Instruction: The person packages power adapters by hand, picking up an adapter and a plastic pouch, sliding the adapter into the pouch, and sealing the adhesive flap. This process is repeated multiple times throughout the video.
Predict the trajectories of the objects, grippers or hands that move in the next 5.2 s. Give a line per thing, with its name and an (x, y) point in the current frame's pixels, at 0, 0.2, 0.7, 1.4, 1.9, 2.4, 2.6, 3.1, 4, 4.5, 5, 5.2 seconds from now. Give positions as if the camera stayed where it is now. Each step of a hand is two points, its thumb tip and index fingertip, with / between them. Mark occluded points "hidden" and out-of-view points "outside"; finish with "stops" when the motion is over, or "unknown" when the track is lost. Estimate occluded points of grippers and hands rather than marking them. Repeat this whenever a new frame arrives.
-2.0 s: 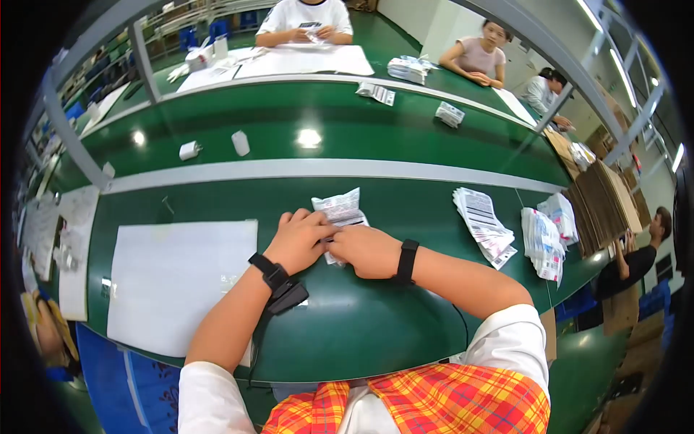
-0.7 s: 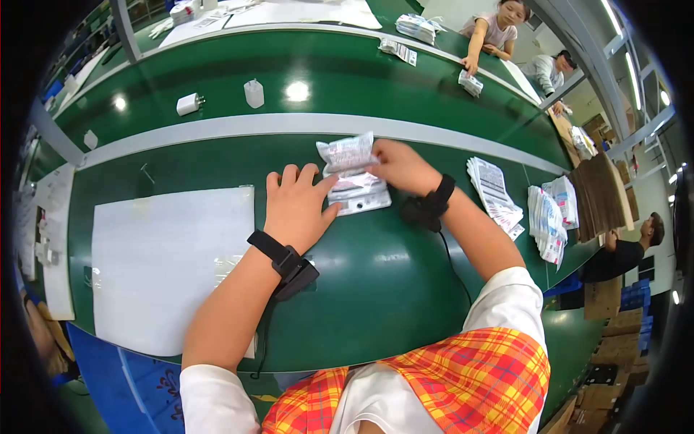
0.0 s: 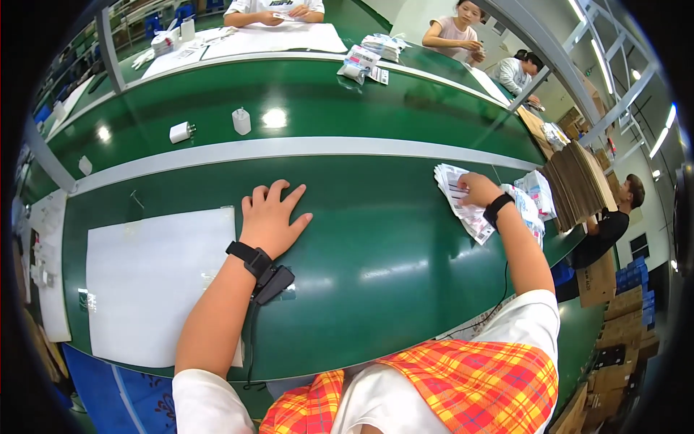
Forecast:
printed plastic pouch: (459, 196) (462, 193) (313, 213) (311, 208) (305, 204) (298, 211) (282, 201) (271, 189) (282, 185) (299, 193) (304, 188) (304, 175)
white power adapter: (242, 122) (242, 122) (242, 122) (242, 122) (276, 117) (303, 182) (309, 205) (302, 201) (305, 202) (302, 209) (299, 216) (301, 208)
left hand: (304, 218)/(299, 189) (303, 218)/(300, 189) (310, 201)/(309, 185) (306, 214)/(297, 191) (310, 221)/(298, 198) (293, 215)/(300, 191) (283, 208)/(288, 186) (282, 207)/(282, 186) (297, 215)/(293, 184) (279, 191)/(280, 171) (290, 174)/(294, 179) (282, 171)/(294, 178)
right hand: (459, 196)/(458, 187) (459, 198)/(462, 188) (319, 234)/(314, 219) (333, 258)/(324, 247) (280, 111)/(286, 106) (311, 183)/(303, 158) (309, 225)/(309, 188) (297, 221)/(303, 189) (303, 214)/(311, 197) (315, 195)/(315, 184) (314, 185)/(312, 188) (320, 173)/(316, 186)

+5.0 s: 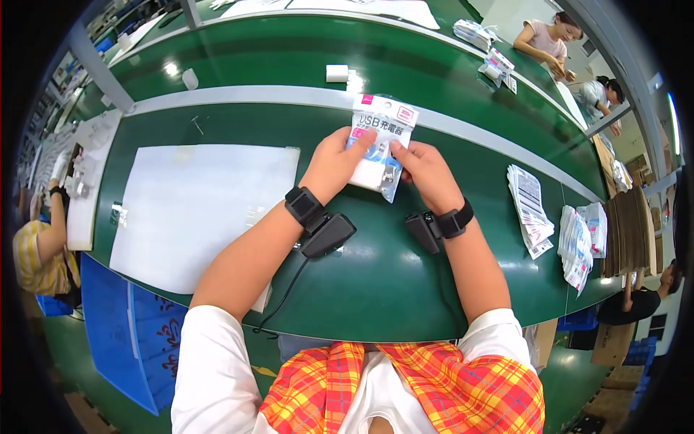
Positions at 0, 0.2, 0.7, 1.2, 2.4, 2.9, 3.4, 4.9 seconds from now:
printed plastic pouch: (380, 146) (380, 135) (397, 177) (394, 176) (406, 185) (410, 185) (405, 165) (503, 95)
left hand: (367, 130)/(369, 137) (360, 125)/(369, 136) (380, 185)/(388, 180) (386, 197)/(398, 183) (381, 199)/(392, 180) (374, 197)/(384, 177) (378, 202)/(381, 171) (377, 170)/(383, 154)
right hand: (390, 147)/(386, 150) (399, 137)/(390, 150) (425, 190)/(415, 175) (400, 208)/(397, 203) (573, 314)/(575, 307) (458, 222)/(463, 197) (423, 183)/(433, 178) (383, 202)/(373, 196)

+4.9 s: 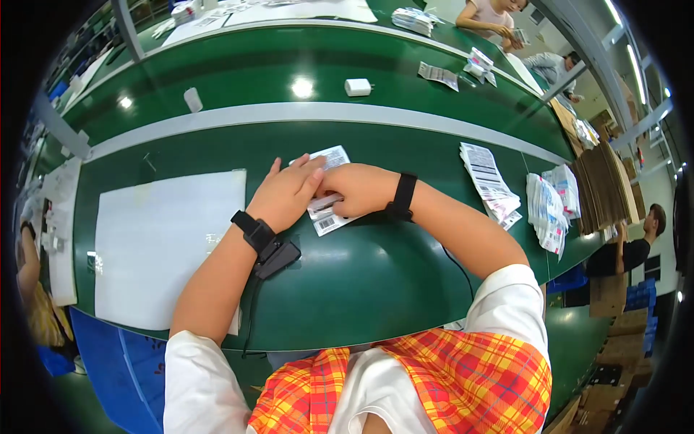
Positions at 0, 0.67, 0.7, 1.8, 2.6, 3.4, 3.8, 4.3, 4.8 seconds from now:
printed plastic pouch: (327, 191) (324, 181) (324, 178) (293, 159) (318, 156) (333, 148) (334, 145) (327, 177) (329, 180)
printed plastic pouch: hidden (348, 187) (347, 184) (320, 195) stops
white power adapter: (358, 87) (371, 87) (377, 84) (318, 174) hidden (302, 176) hidden hidden hidden
left hand: (321, 176)/(326, 158) (326, 204)/(328, 172) (326, 201)/(328, 171) (323, 178)/(318, 150) (307, 165)/(310, 141) (287, 141)/(294, 139) (300, 152)/(308, 148) (322, 204)/(334, 194) (319, 211)/(338, 193)
right hand: (334, 205)/(324, 201) (367, 88)/(382, 84) (368, 90)/(386, 85) (327, 191)/(334, 165) (344, 159)/(351, 149) (326, 155)/(326, 154) (348, 147)/(338, 151) (346, 217)/(340, 213) (340, 221)/(338, 217)

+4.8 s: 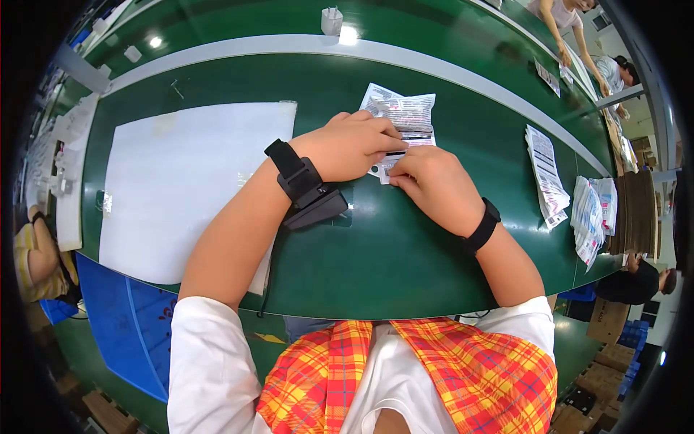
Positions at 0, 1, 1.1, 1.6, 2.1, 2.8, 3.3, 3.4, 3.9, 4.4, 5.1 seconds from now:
printed plastic pouch: (411, 132) (420, 140) (422, 141) (411, 134) (466, 9) (490, 25) stops
printed plastic pouch: (377, 122) (377, 122) (377, 122) (377, 122) (395, 126) (391, 120) (396, 127) (395, 129) (399, 132) (383, 125) (370, 112)
white power adapter: (332, 22) (332, 22) (332, 22) (332, 22) (332, 22) (332, 22) (332, 22) (332, 22) (332, 22) (442, 33) (382, 149)
left hand: (375, 163)/(399, 148) (389, 164)/(398, 143) (388, 165)/(394, 145) (386, 166)/(383, 142) (375, 116)/(383, 99) (361, 120)/(367, 101) (369, 127)/(371, 99) (374, 136)/(371, 99) (380, 169)/(370, 100) (374, 147)/(385, 128) (367, 115)/(377, 100)
right hand: (399, 179)/(398, 175) (571, 289)/(582, 278) (565, 254)/(577, 236) (422, 136)/(431, 124) (463, 36)/(463, 36) (398, 157)/(385, 144) (406, 185)/(394, 165) (416, 206)/(405, 186) (439, 57)/(438, 39) (447, 28)/(441, 20) (384, 159)/(391, 120)

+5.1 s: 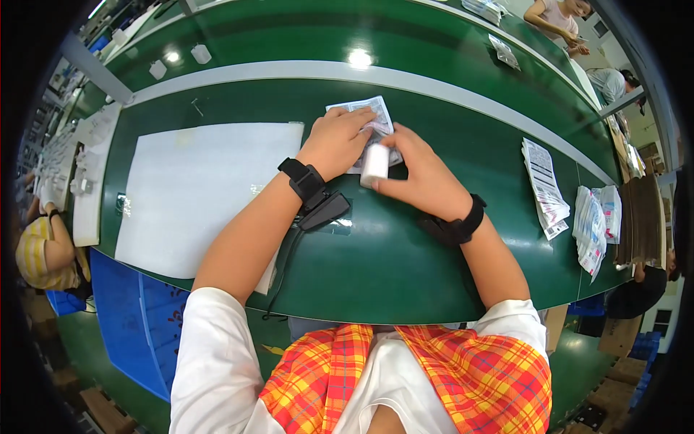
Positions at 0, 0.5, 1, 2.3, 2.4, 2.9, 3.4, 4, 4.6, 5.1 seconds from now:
printed plastic pouch: (369, 132) (361, 124) (365, 124) (407, 106) (416, 113) (405, 139) (419, 142) (435, 158) (420, 156) (412, 148)
white power adapter: (375, 165) (377, 148) hidden hidden hidden hidden hidden hidden hidden hidden
left hand: (366, 135)/(375, 121) (384, 158)/(382, 123) (379, 148)/(381, 117) (381, 111)/(389, 113) (379, 125)/(387, 122) (382, 166)/(392, 155) (369, 166)/(384, 153) (367, 169)/(384, 156) (374, 167)/(381, 155) (381, 167)/(384, 146)
right hand: (380, 175)/(386, 139) (392, 162)/(402, 141) (396, 156)/(406, 146) (428, 118)/(418, 120) (430, 131)/(421, 128) (398, 181)/(390, 173) (390, 179)/(393, 180) (423, 199)/(419, 198) (562, 336)/(570, 333) (424, 159)/(442, 143)

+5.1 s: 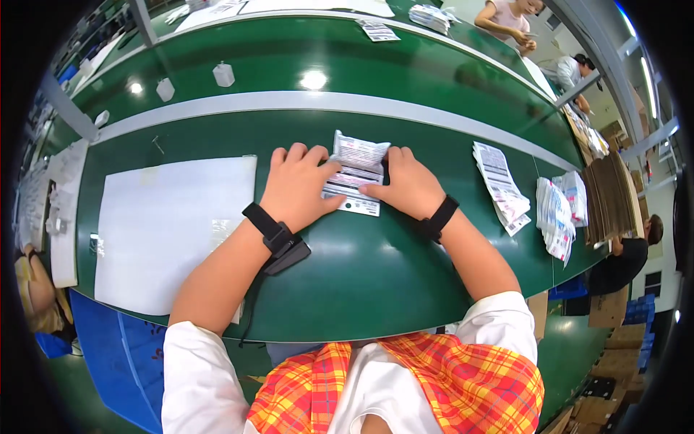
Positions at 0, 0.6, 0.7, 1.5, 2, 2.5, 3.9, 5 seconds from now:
printed plastic pouch: (356, 174) (352, 26) stops
printed plastic pouch: (498, 181) (498, 181) (498, 181) (498, 173) (320, 165) (330, 165) (307, 155) (312, 157)
white power adapter: (223, 75) (223, 75) (223, 75) (223, 75) (223, 75) (223, 75) (320, 151) hidden
left hand: (334, 192)/(335, 171) (341, 196)/(336, 157) (340, 196)/(336, 157) (339, 188)/(336, 153) (319, 135)/(331, 123) (329, 168)/(330, 139) (321, 170)/(329, 152) (294, 153)/(300, 125)
right hand: (375, 178)/(392, 159) (438, 69)/(434, 69) (464, 101)/(461, 94) (493, 175)/(491, 164) (331, 187)/(321, 162) (355, 227)/(348, 212) (320, 172)/(330, 136) (334, 172)/(339, 163)

